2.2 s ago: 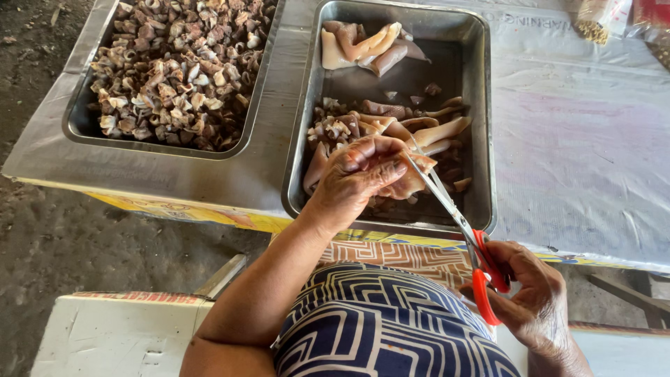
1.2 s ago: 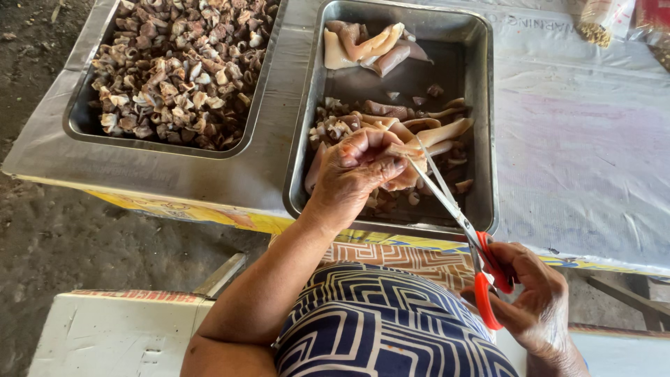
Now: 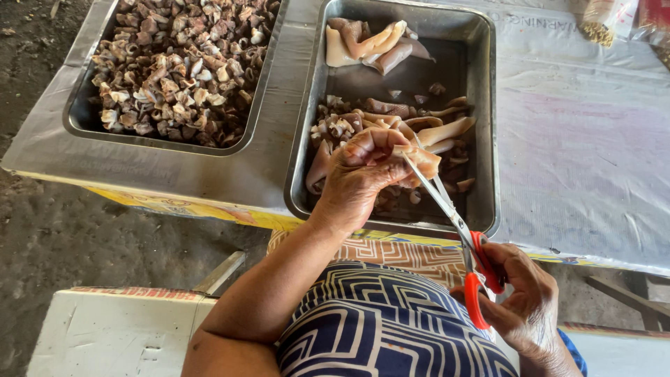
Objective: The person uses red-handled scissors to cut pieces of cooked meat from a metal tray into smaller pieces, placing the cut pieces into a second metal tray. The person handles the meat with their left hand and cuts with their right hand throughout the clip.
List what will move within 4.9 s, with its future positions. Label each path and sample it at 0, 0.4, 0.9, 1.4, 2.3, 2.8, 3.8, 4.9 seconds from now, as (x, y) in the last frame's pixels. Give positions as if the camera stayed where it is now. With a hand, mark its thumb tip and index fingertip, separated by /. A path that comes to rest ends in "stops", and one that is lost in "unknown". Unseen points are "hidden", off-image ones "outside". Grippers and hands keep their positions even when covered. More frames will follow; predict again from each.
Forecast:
red-handled scissors: (464, 229) (467, 223) (472, 224) (463, 222) (475, 216) (465, 221) (458, 226) (525, 212)
pale pink meat piece: (416, 164) (417, 166) (420, 158) (422, 159) (418, 160) (423, 150) (414, 155) hidden
left hand: (406, 160)/(407, 146) (405, 159)/(409, 147) (403, 161)/(402, 149) (407, 166)/(409, 154) (407, 159)/(411, 146) (405, 152)/(413, 143) (410, 161)/(394, 115) (312, 155)/(314, 152)
right hand: (454, 288)/(485, 246) (474, 274)/(488, 247) (466, 282)/(494, 242) (473, 276)/(487, 244) (475, 271)/(492, 244) (457, 279)/(487, 243) (454, 279)/(481, 239) (534, 264)/(522, 236)

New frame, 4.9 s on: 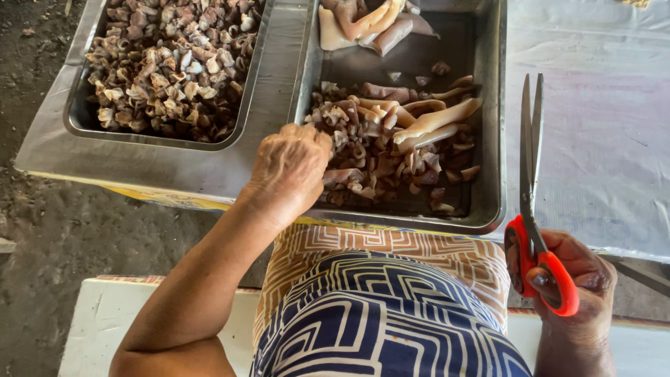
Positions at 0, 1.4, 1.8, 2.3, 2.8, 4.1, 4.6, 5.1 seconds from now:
red-handled scissors: (529, 215) (486, 204) (492, 216) (471, 224) (472, 222) (468, 225) (467, 217) (468, 224)
folded pinkish-orange meat slice: hidden (384, 96) (371, 123) (376, 125) (409, 145) (417, 159) (426, 165) (387, 141)
left hand: (303, 156)/(305, 153) (366, 106)/(373, 64) (363, 126)/(364, 103) (365, 112)/(365, 109) (388, 136)/(398, 128) (405, 154)/(411, 144) (412, 171)/(421, 162) (381, 135)/(386, 129)
right hand: (536, 272)/(526, 239) (503, 257)/(516, 229) (490, 274)/(513, 240) (471, 285)/(500, 241) (467, 280)/(500, 236) (471, 277)/(488, 245) (467, 270)/(489, 234) (456, 289)/(492, 243)

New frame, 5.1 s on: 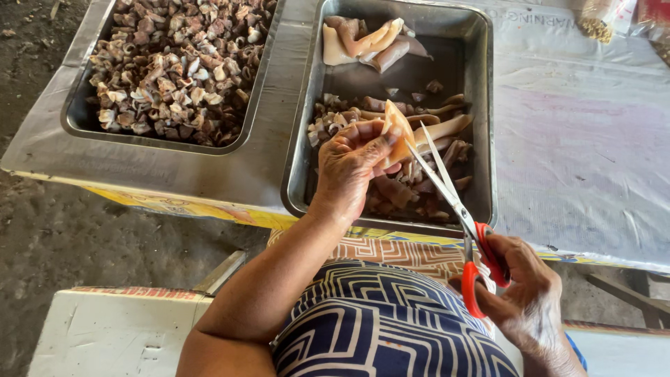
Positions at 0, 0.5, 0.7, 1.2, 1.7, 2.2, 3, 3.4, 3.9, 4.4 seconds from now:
red-handled scissors: (466, 219) (460, 208) (460, 207) (481, 206) (462, 219) (464, 218) (461, 218) (458, 221) (466, 222) (457, 221)
folded pinkish-orange meat slice: (396, 136) (427, 146) (424, 148) (404, 157) (409, 160) (417, 156) (402, 160) (399, 166) (400, 147) (410, 155)
left hand: (390, 131)/(393, 127) (412, 146)/(421, 138) (416, 147)/(425, 143) (400, 154)/(406, 125) (406, 163)/(393, 110) (410, 160)/(403, 128) (403, 164)/(400, 150) (398, 174)/(401, 163) (390, 149)/(393, 141) (395, 156)/(399, 146)
right hand: (455, 280)/(488, 236) (456, 260)/(488, 226) (461, 258)/(486, 227) (475, 258)/(492, 230) (469, 275)/(490, 233) (473, 269)/(487, 237) (479, 273)/(493, 232) (474, 275)/(489, 240) (466, 284)/(493, 239) (465, 277)/(480, 245)

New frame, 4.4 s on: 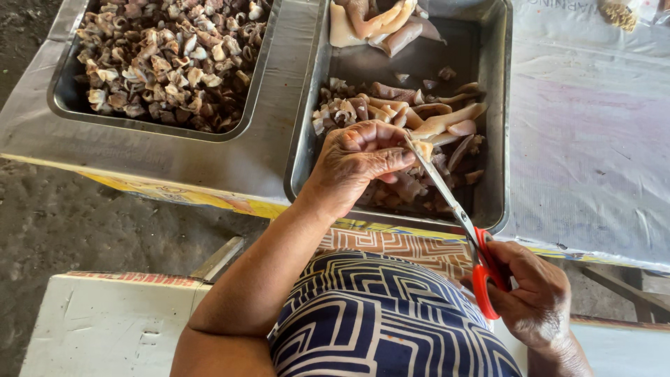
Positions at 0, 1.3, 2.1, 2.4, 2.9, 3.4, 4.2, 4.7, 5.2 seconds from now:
red-handled scissors: (464, 220) (471, 215) (520, 217) (491, 220) (483, 225) (475, 222) (493, 230) (484, 226) (473, 231)
folded pinkish-orange meat slice: (421, 151) (395, 150) hidden hidden hidden hidden hidden hidden hidden
ragged pinkish-tan meat strip: (407, 186) (407, 186) (424, 142) (400, 117) (409, 117) (425, 140) (433, 146) (423, 139) (422, 123)
left hand: (405, 152)/(410, 142) (393, 142)/(399, 128) (406, 144)/(407, 135) (382, 125)/(396, 120) (393, 115)/(395, 98) (407, 127)/(427, 111) (411, 135)/(429, 115) (416, 131)/(419, 122) (395, 141)/(409, 122)
right hand: (470, 277)/(487, 245) (474, 266)/(488, 242) (509, 280)/(520, 243) (488, 284)/(496, 248) (478, 289)/(496, 246) (484, 280)/(507, 239) (495, 294)/(522, 247) (504, 282)/(513, 248) (476, 297)/(485, 253)

